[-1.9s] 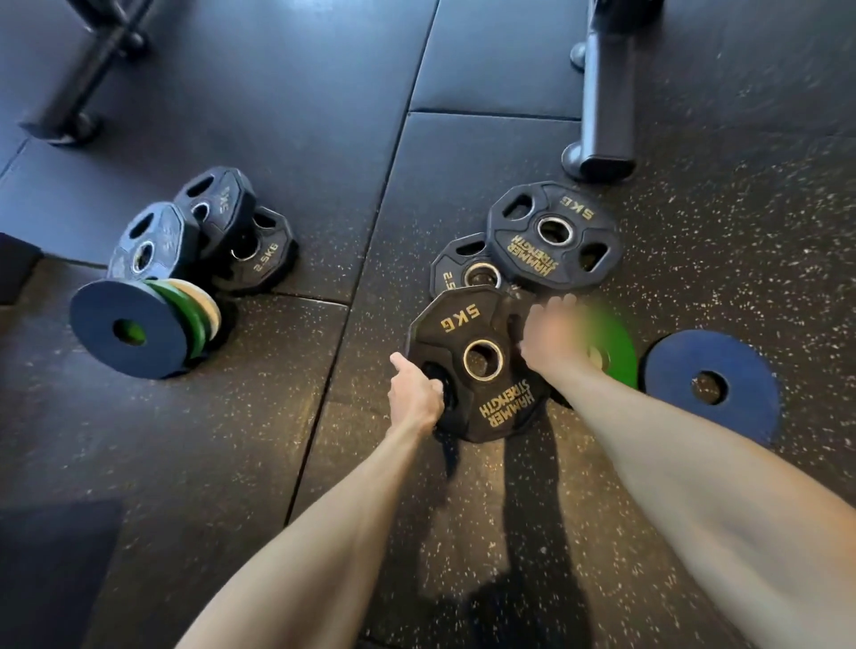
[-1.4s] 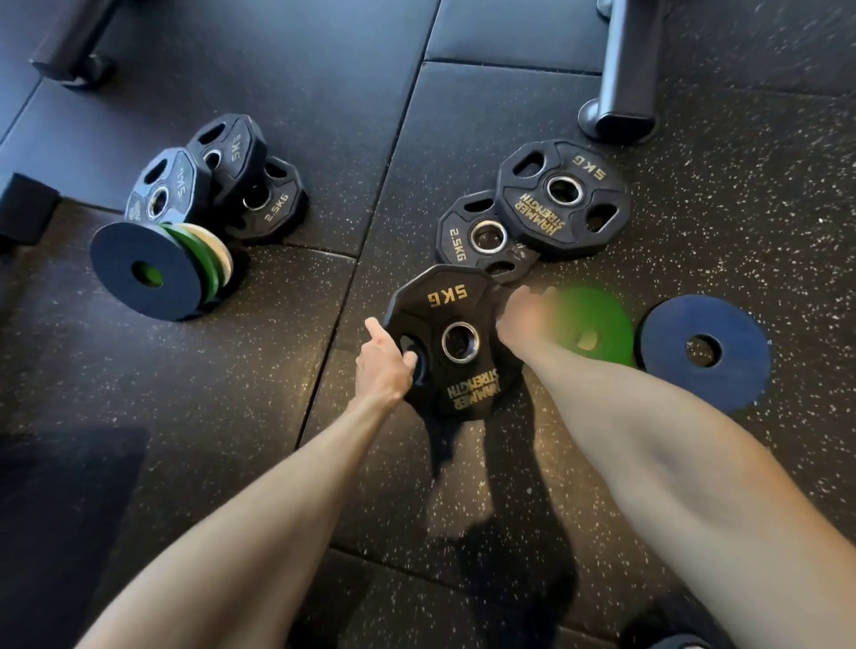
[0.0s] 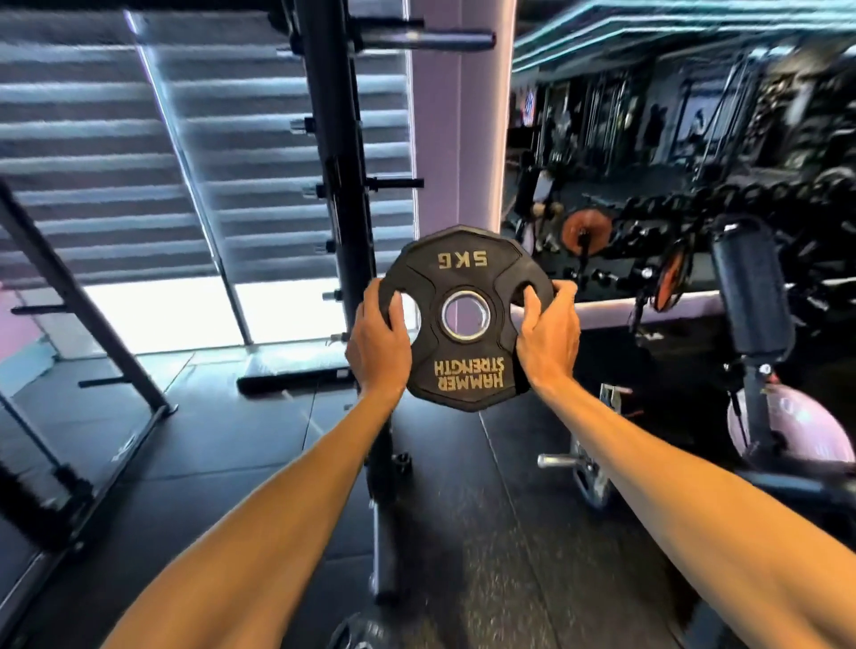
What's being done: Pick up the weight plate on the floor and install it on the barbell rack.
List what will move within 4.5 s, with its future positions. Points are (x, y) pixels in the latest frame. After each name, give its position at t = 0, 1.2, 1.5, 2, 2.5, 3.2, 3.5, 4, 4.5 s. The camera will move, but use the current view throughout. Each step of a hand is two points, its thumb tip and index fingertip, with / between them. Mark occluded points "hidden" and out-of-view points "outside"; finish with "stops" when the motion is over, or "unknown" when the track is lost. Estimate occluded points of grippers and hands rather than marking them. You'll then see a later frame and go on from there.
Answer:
black 5 kg weight plate: (465, 316) (460, 192) (446, 185) (431, 181) (428, 180) (411, 179) (399, 180) (396, 178) (406, 173)
left hand: (392, 294)/(377, 279) (434, 181)/(427, 180) (423, 177)/(414, 176) (413, 174)/(405, 171) (415, 175)/(407, 173) (407, 173)/(396, 167) (394, 174)/(383, 166) (387, 171)/(375, 166) (386, 209)/(386, 215)
right hand: (536, 287)/(545, 292) (485, 180)/(489, 181) (467, 175)/(471, 176) (445, 174)/(447, 174) (432, 174)/(430, 175) (404, 181)/(402, 180) (392, 183)/(390, 181) (393, 177)/(386, 176) (390, 190)/(386, 194)

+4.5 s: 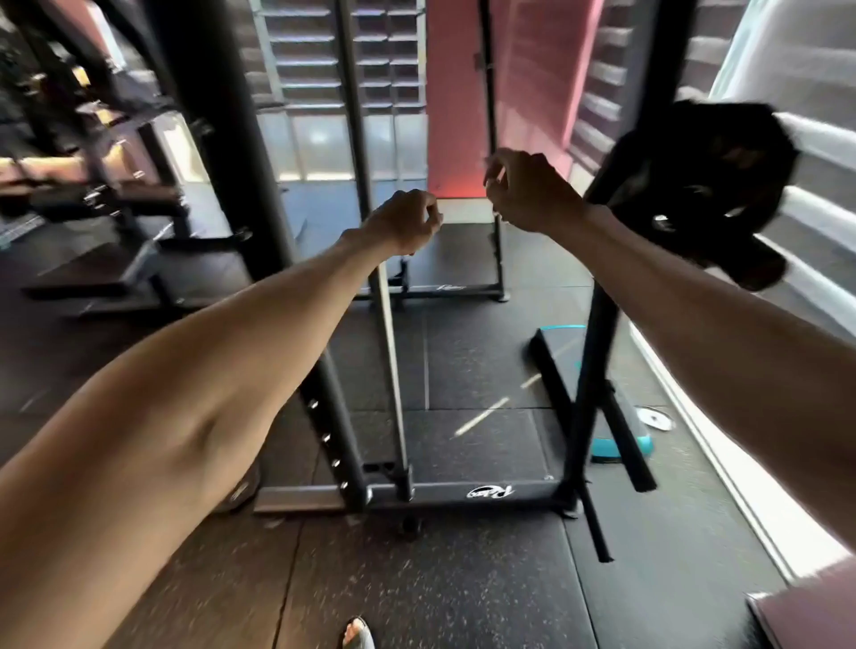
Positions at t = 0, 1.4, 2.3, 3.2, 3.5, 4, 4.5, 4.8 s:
black 5 kg weight plate: hidden (127, 449) (215, 475) (189, 467) (132, 398) (66, 282) (140, 308) (222, 386)
left hand: (423, 222)/(419, 234) (88, 510)/(90, 519) (200, 497)/(189, 504) (167, 485)/(160, 494) (94, 412)/(86, 419) (13, 279)/(18, 282) (103, 274)/(126, 282) (207, 327)/(227, 333)
right hand: (482, 192)/(478, 197) (133, 487)/(138, 492) (240, 464)/(245, 456) (218, 448)/(223, 437) (165, 379)/(177, 370) (85, 267)/(110, 257) (139, 314)/(176, 316) (239, 442)/(279, 449)

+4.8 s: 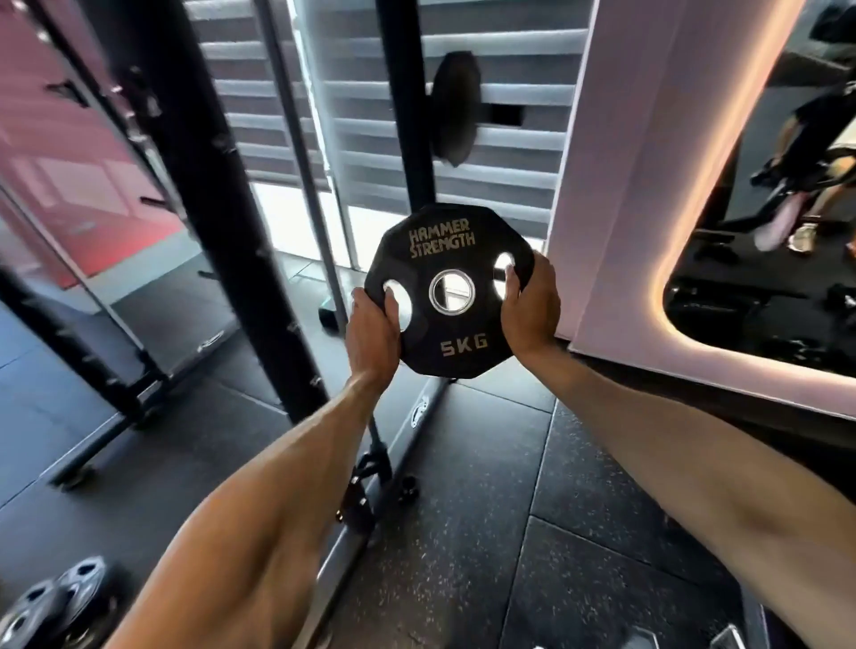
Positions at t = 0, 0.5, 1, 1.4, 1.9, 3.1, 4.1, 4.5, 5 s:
black 5 kg weight plate: (451, 290) (560, 204) (560, 150) (559, 120) (543, 111) (527, 106) (493, 102) (492, 102) (509, 84)
left hand: (393, 283)/(381, 298) (506, 193)/(494, 206) (513, 137)/(498, 147) (514, 113)/(498, 122) (507, 108)/(491, 117) (514, 109)/(487, 90) (478, 84)/(475, 59) (477, 84)/(470, 62) (398, 94)/(392, 99)
right hand: (519, 265)/(531, 252) (621, 198)/(635, 191) (614, 143)/(627, 135) (598, 111)/(603, 104) (565, 103)/(565, 101) (526, 105)/(522, 104) (499, 90)/(473, 108) (492, 86)/(480, 114) (422, 66)/(411, 78)

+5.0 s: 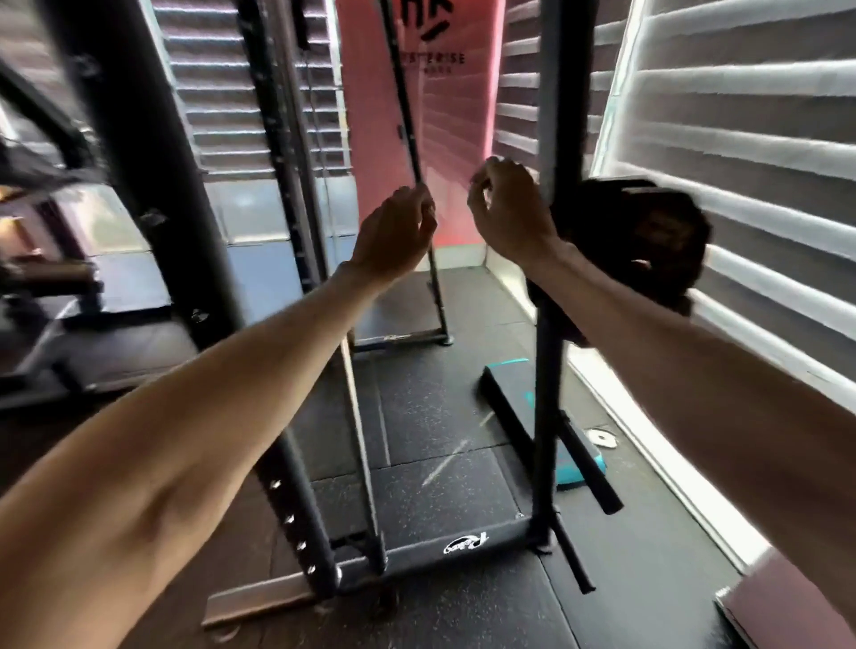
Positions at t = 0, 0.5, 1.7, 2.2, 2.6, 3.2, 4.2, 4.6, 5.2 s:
black 2.5 kg weight plate: hidden (148, 569) (148, 569) (148, 569) (148, 569) (129, 560) (64, 418) (176, 502) outside
left hand: (417, 215)/(417, 217) (81, 437)/(92, 443) (35, 612)/(35, 623) (91, 592)/(91, 600) (118, 582)/(107, 588) (94, 574)/(90, 572) (37, 404)/(42, 393) (153, 467)/(167, 448) (450, 579)/(471, 558)
right hand: (464, 191)/(465, 199) (101, 428)/(119, 425) (78, 581)/(88, 588) (149, 558)/(155, 561) (169, 555)/(181, 545) (153, 540)/(160, 532) (80, 417)/(104, 419) (177, 547)/(192, 562) outside

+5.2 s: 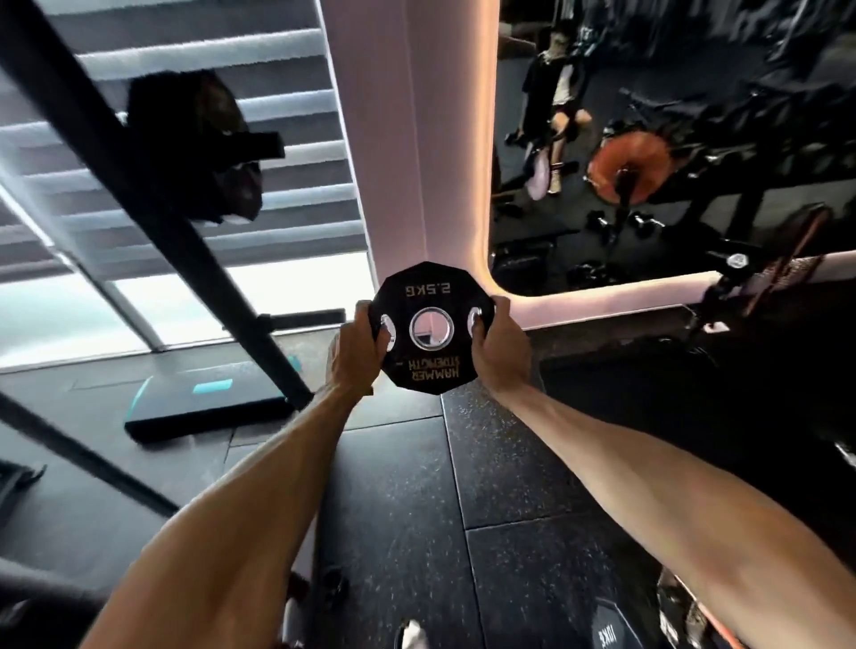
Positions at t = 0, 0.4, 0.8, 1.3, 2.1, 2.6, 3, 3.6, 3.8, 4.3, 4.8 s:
black 2.5 kg weight plate: (431, 328) (436, 234) (404, 168) (337, 139) (290, 145) (275, 148) (247, 150) (245, 148) (245, 148) hidden hidden
left hand: (384, 323)/(376, 310) (397, 224)/(392, 210) (367, 147)/(358, 133) (312, 113)/(295, 99) (273, 111)/(253, 101) (258, 118)/(236, 106) (240, 125)/(211, 106) (231, 220)/(220, 223) (249, 344)/(247, 349) outside outside
right hand: (482, 312)/(492, 300) (478, 224)/(488, 220) (439, 161)/(447, 160) (362, 135)/(362, 135) (309, 140)/(303, 141) (295, 140)/(290, 139) (267, 142)/(268, 144) (289, 246)/(287, 253) (282, 323)/(282, 329) outside outside

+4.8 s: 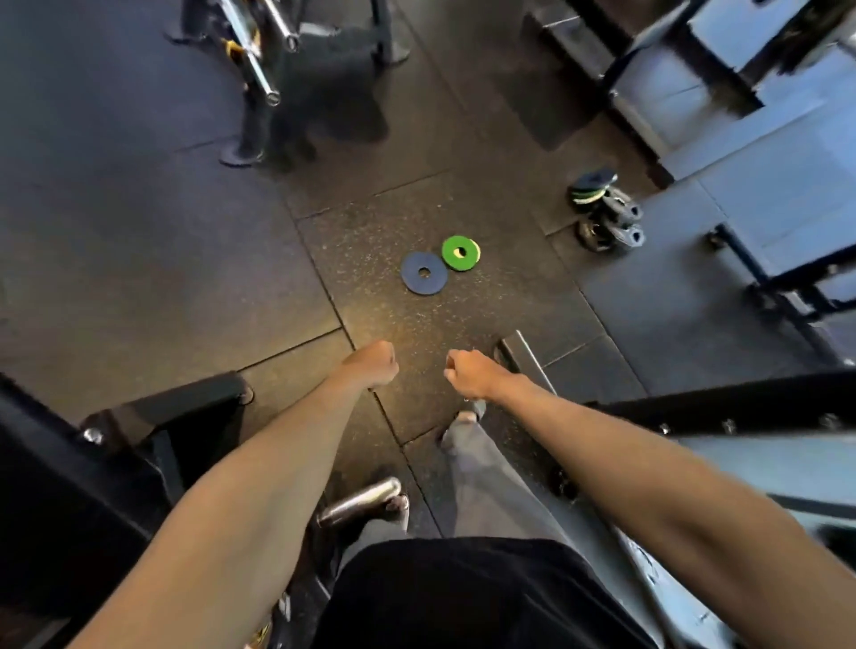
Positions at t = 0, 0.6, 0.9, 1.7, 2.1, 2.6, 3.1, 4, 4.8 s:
small blue weight plate: (424, 273) (424, 273) (424, 273) (425, 271) (424, 272) (428, 261) (431, 268) (513, 263) outside
small green weight plate: (460, 253) (460, 253) (460, 253) (460, 253) (460, 251) (457, 260) (457, 279) (527, 330) outside
left hand: (393, 358)/(389, 363) (429, 234)/(430, 240) (421, 248)/(417, 255) (423, 297)/(428, 272) (421, 296)/(434, 274) (433, 282)/(433, 267) (452, 256)/(446, 262) (539, 274)/(547, 277) outside
right hand: (448, 367)/(453, 369) (459, 238)/(459, 246) (446, 251)/(446, 258) (455, 279)/(460, 267) (453, 274)/(461, 256) (448, 270)/(460, 268) (458, 287)/(463, 294) (541, 328)/(524, 340) outside

